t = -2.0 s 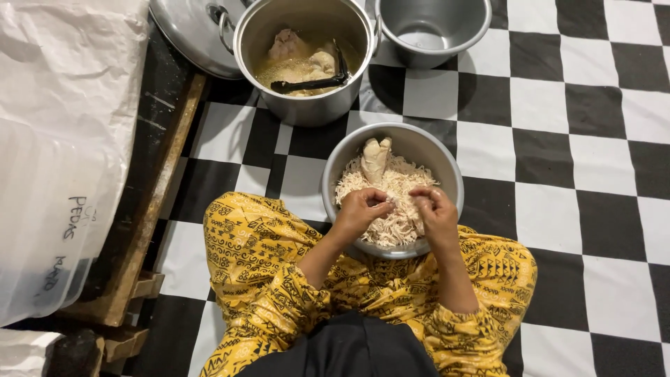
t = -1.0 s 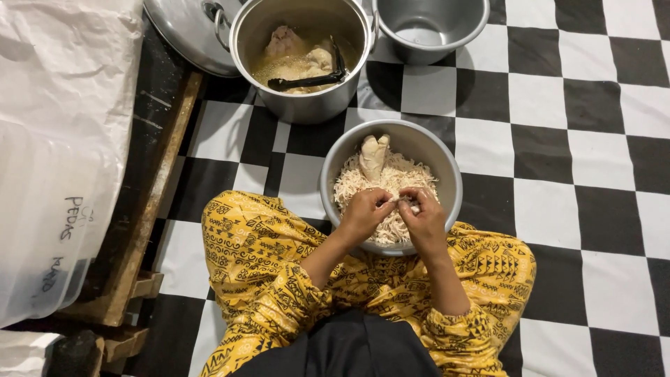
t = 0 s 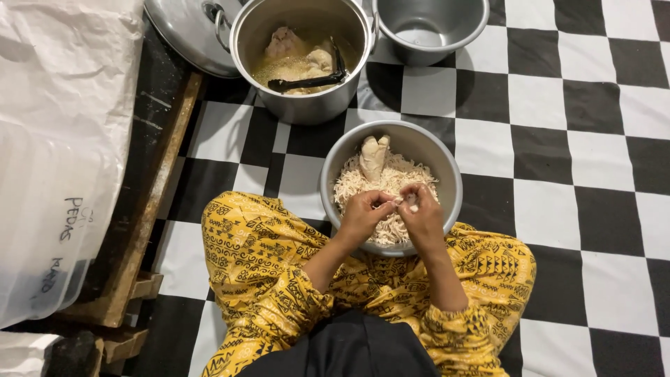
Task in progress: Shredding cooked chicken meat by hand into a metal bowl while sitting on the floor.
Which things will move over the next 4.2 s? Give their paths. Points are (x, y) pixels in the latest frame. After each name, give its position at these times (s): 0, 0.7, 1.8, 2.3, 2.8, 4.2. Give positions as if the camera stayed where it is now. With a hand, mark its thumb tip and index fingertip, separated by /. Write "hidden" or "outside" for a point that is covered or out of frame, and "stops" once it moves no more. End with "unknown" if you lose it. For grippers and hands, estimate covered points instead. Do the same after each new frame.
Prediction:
left hand: (395, 206)/(394, 200) (395, 202)/(392, 180) (392, 195)/(387, 192) stops
right hand: (398, 204)/(399, 195) (395, 207)/(398, 199) (421, 192)/(420, 186) (420, 192)/(425, 184) (414, 196)/(414, 187) (430, 186)/(436, 180)

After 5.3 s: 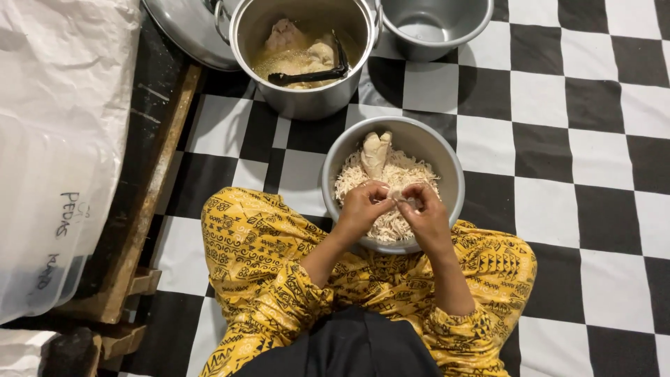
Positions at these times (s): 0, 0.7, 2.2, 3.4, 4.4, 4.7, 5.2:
right hand: (397, 206)/(402, 196) (405, 207)/(406, 203) (399, 208)/(402, 200) (402, 203)/(406, 194) (402, 196)/(409, 189) (410, 191)/(409, 183) (416, 179)/(416, 166)

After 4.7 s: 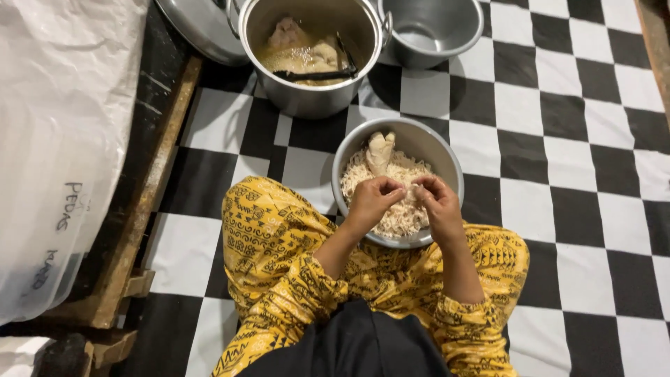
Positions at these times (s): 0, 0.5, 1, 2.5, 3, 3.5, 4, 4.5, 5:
chunk of cooked chicken: hidden (424, 212) (405, 197) (412, 198) (411, 197) (417, 191) (415, 189) (424, 189) (422, 195)
left hand: (403, 196)/(402, 190) (387, 210)/(383, 204) (399, 204)/(396, 200) (404, 206)/(400, 195) (408, 210)/(402, 199) (401, 191)/(397, 183) (409, 198)/(408, 191) stops
right hand: (414, 190)/(414, 183) (417, 178)/(417, 166) (402, 202)/(400, 189) (415, 209)/(416, 183) (409, 212)/(405, 189) (419, 207)/(419, 183) (410, 199)/(412, 181) (430, 197)/(426, 176) (416, 201)/(417, 188)

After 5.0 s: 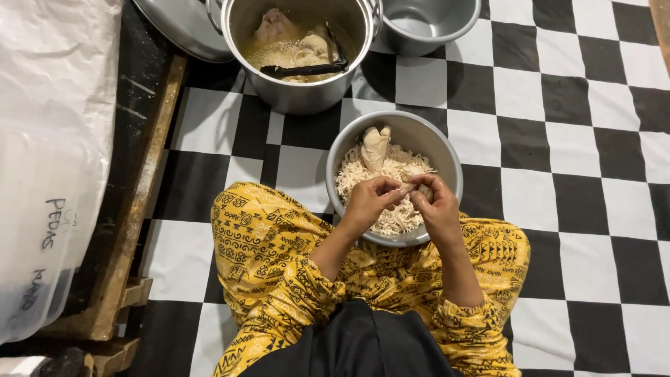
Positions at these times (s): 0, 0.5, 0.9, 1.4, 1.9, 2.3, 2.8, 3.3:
right hand: (410, 195)/(411, 181) (409, 196)/(408, 181) (412, 196)/(410, 186) (422, 195)/(413, 188) (402, 193)/(403, 185) (427, 185)/(422, 180) (415, 195)/(413, 180) (414, 191)/(408, 176)

